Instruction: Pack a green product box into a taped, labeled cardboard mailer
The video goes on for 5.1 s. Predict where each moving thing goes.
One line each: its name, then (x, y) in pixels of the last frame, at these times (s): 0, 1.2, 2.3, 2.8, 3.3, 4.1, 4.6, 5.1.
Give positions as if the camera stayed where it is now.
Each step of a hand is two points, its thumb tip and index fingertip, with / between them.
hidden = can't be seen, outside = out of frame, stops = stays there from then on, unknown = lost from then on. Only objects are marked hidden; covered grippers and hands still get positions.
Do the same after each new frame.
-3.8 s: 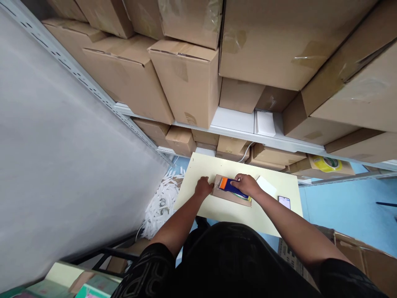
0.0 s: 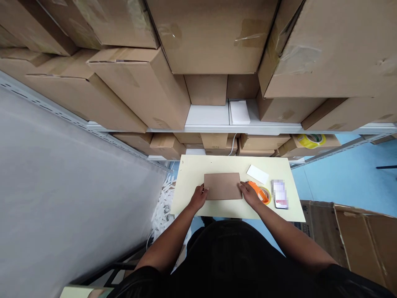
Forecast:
orange and blue tape dispenser: (259, 193) (253, 207) (254, 228) (244, 227) (239, 228) (240, 210) (242, 198) (241, 203)
left hand: (208, 188)/(208, 184) (250, 193)/(248, 196) (249, 191)/(248, 188) (242, 185)/(243, 183) (198, 201)/(217, 190) (212, 209)/(219, 189) (224, 208)/(223, 187) (229, 206)/(223, 187)
right hand: (241, 185)/(240, 186) (257, 212)/(257, 214) (258, 217)/(252, 225) (249, 215)/(241, 221) (245, 217)/(237, 220) (246, 202)/(237, 205) (247, 191)/(240, 195) unknown

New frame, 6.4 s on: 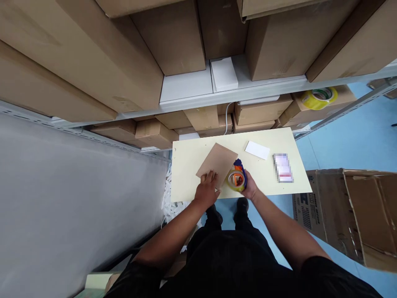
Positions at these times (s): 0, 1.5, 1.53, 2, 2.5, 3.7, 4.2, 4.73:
small brown cardboard mailer box: (217, 165) (208, 167) stops
orange and blue tape dispenser: (238, 176) (238, 176) (239, 180) (238, 201) (242, 195) (217, 208) (252, 181) (254, 176)
left hand: (219, 189)/(217, 171) (214, 182)/(209, 163) (214, 182)/(209, 163) (215, 184)/(210, 164) (215, 183)/(210, 164) (217, 183)/(211, 164) (217, 184)/(211, 164) (202, 179)/(197, 171)
right hand: (242, 170)/(234, 172) (240, 168)/(235, 174) (242, 172)/(236, 178) (235, 187)/(234, 196) (232, 183)/(238, 190) (211, 202)/(220, 205) (252, 189)/(255, 188) (248, 192)/(245, 180)

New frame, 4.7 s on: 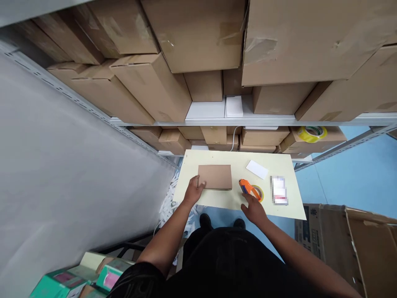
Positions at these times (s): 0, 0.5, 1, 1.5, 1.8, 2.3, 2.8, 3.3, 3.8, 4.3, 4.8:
left hand: (203, 183)/(201, 175) (198, 194)/(201, 184) (197, 181)/(199, 173) (196, 184)/(199, 175) (195, 188)/(198, 177) (191, 182)/(194, 174) (234, 174)/(236, 174) (264, 174)/(260, 172) (263, 173)/(261, 172) (264, 171)/(259, 171) (251, 162)/(248, 160)
right hand: (242, 204)/(241, 193) (229, 200)/(227, 190) (225, 185)/(225, 177) (223, 189)/(225, 182) (224, 192)/(225, 185) (228, 192)/(230, 186) unknown

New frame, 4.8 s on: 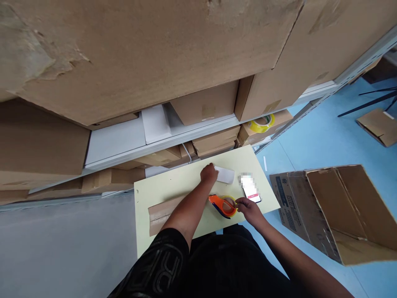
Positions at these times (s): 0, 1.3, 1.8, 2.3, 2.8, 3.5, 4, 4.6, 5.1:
white shipping label: (223, 175) (232, 183) (237, 186) (254, 196) (226, 191) (167, 202) (143, 223) (128, 241) (130, 247)
left hand: (217, 171)/(213, 168) (230, 182)/(235, 180) (229, 178)/(235, 173) (229, 180)/(234, 175) (207, 182)/(214, 192) (140, 241)/(153, 237) (82, 284)/(106, 266) outside outside
right hand: (238, 205)/(235, 203) (239, 182)/(239, 186) (243, 185)/(244, 189) (260, 195)/(262, 201) (236, 193)/(234, 195) (167, 225)/(173, 219) (129, 248)/(147, 244) (110, 273)/(129, 262) (108, 288)/(130, 273)

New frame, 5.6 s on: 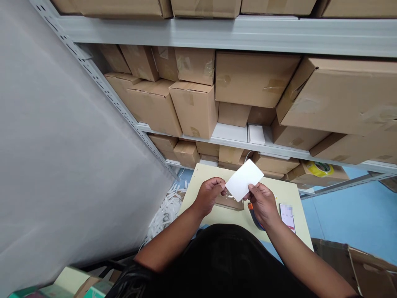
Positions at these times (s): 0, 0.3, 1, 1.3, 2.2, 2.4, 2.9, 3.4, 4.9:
white shipping label: (244, 180) (245, 182) (246, 183) (246, 182) (254, 190) (256, 188) (253, 189) (243, 193) (243, 210)
left hand: (225, 184)/(225, 188) (226, 186)/(225, 190) (228, 189)/(228, 192) (227, 189)/(227, 192) (240, 199)/(238, 204) (242, 206)/(237, 206) (239, 200)/(235, 203) (235, 192)/(232, 197) (230, 194)/(228, 198)
right hand: (250, 184)/(248, 190) (250, 185)/(249, 190) (252, 187)/(250, 192) (252, 187)/(250, 193) (265, 188)/(262, 186) (267, 186)/(264, 184) (264, 188)/(260, 186) (252, 198)/(246, 194) (238, 201)/(240, 204)

